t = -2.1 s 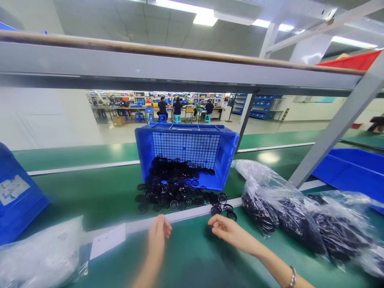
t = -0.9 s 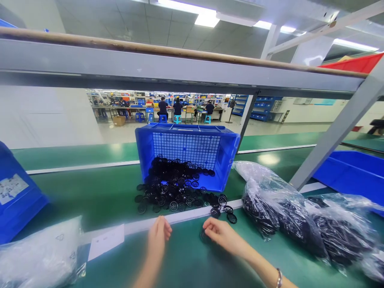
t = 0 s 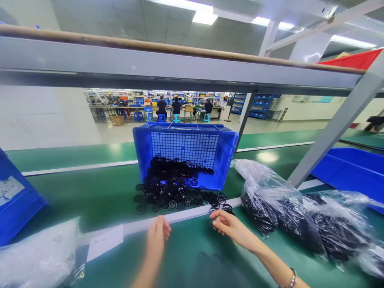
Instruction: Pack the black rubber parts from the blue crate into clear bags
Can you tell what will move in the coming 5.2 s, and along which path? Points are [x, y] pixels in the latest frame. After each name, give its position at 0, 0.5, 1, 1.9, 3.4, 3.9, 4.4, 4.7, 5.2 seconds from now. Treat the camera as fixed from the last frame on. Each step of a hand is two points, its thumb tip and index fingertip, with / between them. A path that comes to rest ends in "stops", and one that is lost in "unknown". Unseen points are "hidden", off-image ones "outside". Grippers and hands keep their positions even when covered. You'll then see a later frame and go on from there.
black rubber ring: [217, 225] [213, 255] hidden hidden hidden hidden hidden hidden hidden
black rubber ring: [214, 210] [215, 211] [219, 251] [221, 255] [221, 255] [221, 255] hidden hidden hidden
black rubber ring: [227, 208] [227, 208] [227, 208] [229, 210] [246, 264] stops
black rubber ring: [221, 198] [221, 198] [221, 198] [221, 198] [221, 198] [221, 234] hidden hidden hidden
black rubber ring: hidden hidden hidden hidden hidden [223, 196] [223, 196] [217, 198] [215, 247]
right hand: [214, 222]/[211, 221] [216, 217]/[212, 213] [222, 236]/[222, 240] [230, 214]/[228, 209] [221, 202]/[217, 198] [219, 227]/[219, 229] [221, 215]/[220, 217] [214, 204]/[215, 199] [214, 231]/[215, 232]

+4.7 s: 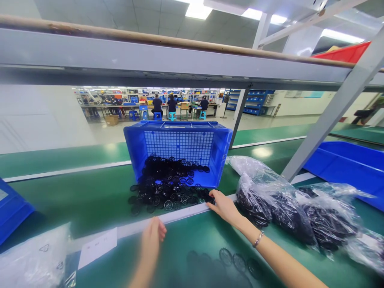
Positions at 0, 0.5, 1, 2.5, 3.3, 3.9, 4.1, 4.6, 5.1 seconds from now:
black rubber ring: [212, 196] [210, 246] [212, 244] [212, 244] hidden hidden hidden hidden hidden
black rubber ring: hidden [211, 202] [206, 215] [196, 246] stops
black rubber ring: hidden hidden hidden [218, 194] [209, 238] [208, 238] [208, 238] hidden hidden
black rubber ring: hidden hidden hidden hidden [218, 193] [219, 207] [227, 234] hidden hidden
right hand: [209, 202]/[210, 197] [209, 229]/[210, 231] [209, 219]/[208, 215] [219, 196]/[218, 191] [211, 224]/[211, 224] [217, 209]/[215, 208] [221, 222]/[220, 225] [215, 244]/[208, 249] [193, 204]/[189, 202]

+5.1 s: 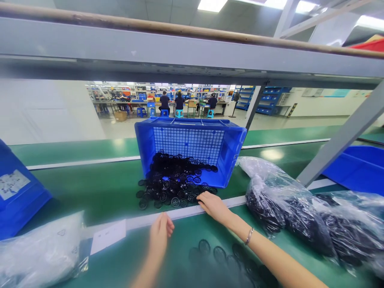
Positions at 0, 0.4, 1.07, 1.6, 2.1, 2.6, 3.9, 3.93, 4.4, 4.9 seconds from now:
black rubber ring: [200, 199] [218, 239] [214, 234] stops
black rubber ring: hidden hidden [211, 192] [214, 199] [231, 235] stops
black rubber ring: hidden hidden hidden hidden hidden [204, 195] [220, 233] [221, 233] [220, 238] [220, 238]
black rubber ring: hidden hidden hidden hidden hidden hidden [213, 190] [213, 190] [214, 191] [225, 227]
right hand: [200, 203]/[197, 201] [214, 227]/[214, 228] [209, 195]/[208, 191] [216, 199]/[215, 199] [219, 203]/[218, 207] [204, 200]/[201, 198] [219, 226]/[218, 227] [219, 225]/[219, 227] [214, 192]/[212, 191] [224, 223]/[223, 223]

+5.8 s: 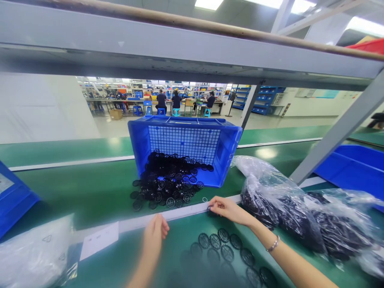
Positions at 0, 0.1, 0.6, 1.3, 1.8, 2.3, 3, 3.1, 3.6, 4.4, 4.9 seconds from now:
black rubber ring: [212, 210] [215, 220] [221, 236] hidden hidden hidden hidden hidden hidden hidden hidden
black rubber ring: hidden hidden hidden [204, 196] [202, 239] [202, 240] hidden hidden hidden hidden hidden
black rubber ring: hidden hidden hidden hidden hidden [188, 199] [180, 244] [180, 244] hidden hidden hidden
black rubber ring: hidden hidden hidden hidden hidden hidden [183, 203] [181, 204] [170, 235] [182, 242] hidden
black rubber ring: hidden hidden hidden hidden hidden hidden hidden hidden [167, 203] [168, 202] [157, 248]
left hand: [163, 214]/[167, 228] [162, 214]/[167, 227] [163, 214]/[167, 228] [162, 213]/[167, 227] [162, 213]/[166, 227] [162, 213]/[166, 226] [158, 212]/[163, 224] [155, 210]/[160, 222] [150, 209]/[156, 220] [146, 207]/[152, 218] [139, 204]/[144, 213]
right hand: [211, 207]/[210, 207] [214, 215]/[214, 215] [219, 225]/[215, 231] [200, 192]/[201, 192] [202, 224]/[203, 227] [187, 203]/[187, 200] [183, 209]/[182, 209] [180, 207]/[178, 204] [171, 229]/[170, 229] [171, 205]/[167, 206] [159, 243]/[159, 242]

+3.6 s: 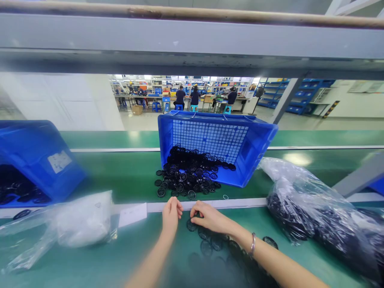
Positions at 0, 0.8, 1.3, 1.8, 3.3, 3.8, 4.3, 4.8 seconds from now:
black rubber ring: [192, 224] [204, 232] hidden hidden hidden hidden hidden hidden
black rubber ring: [191, 194] [192, 194] [182, 232] hidden [182, 245] [182, 245] hidden hidden
black rubber ring: hidden hidden hidden hidden [202, 194] [187, 214] [184, 233] [184, 233]
black rubber ring: hidden hidden hidden hidden hidden hidden [211, 189] [198, 203]
left hand: [176, 197]/[181, 208] [173, 194]/[177, 205] [167, 191]/[170, 200] stops
right hand: [194, 218]/[193, 218] [194, 197]/[189, 197] [183, 228]/[183, 228] [184, 242]/[186, 252] [201, 199]/[199, 199] [192, 213]/[191, 211] [208, 193]/[207, 192] [201, 206]/[201, 202]

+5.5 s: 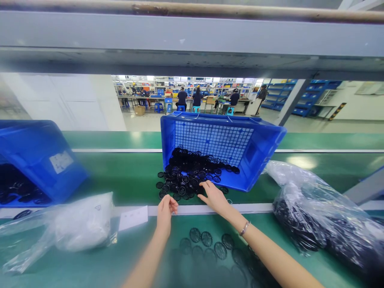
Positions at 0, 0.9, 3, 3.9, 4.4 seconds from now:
clear plastic bag: [284, 173] [284, 173] [325, 164] [337, 158] [337, 191]
left hand: [170, 194]/[174, 204] [176, 198]/[177, 208] [359, 153]/[369, 157] outside unknown
right hand: [201, 194]/[199, 188] [264, 236]/[259, 237] [331, 224]/[323, 211] outside outside

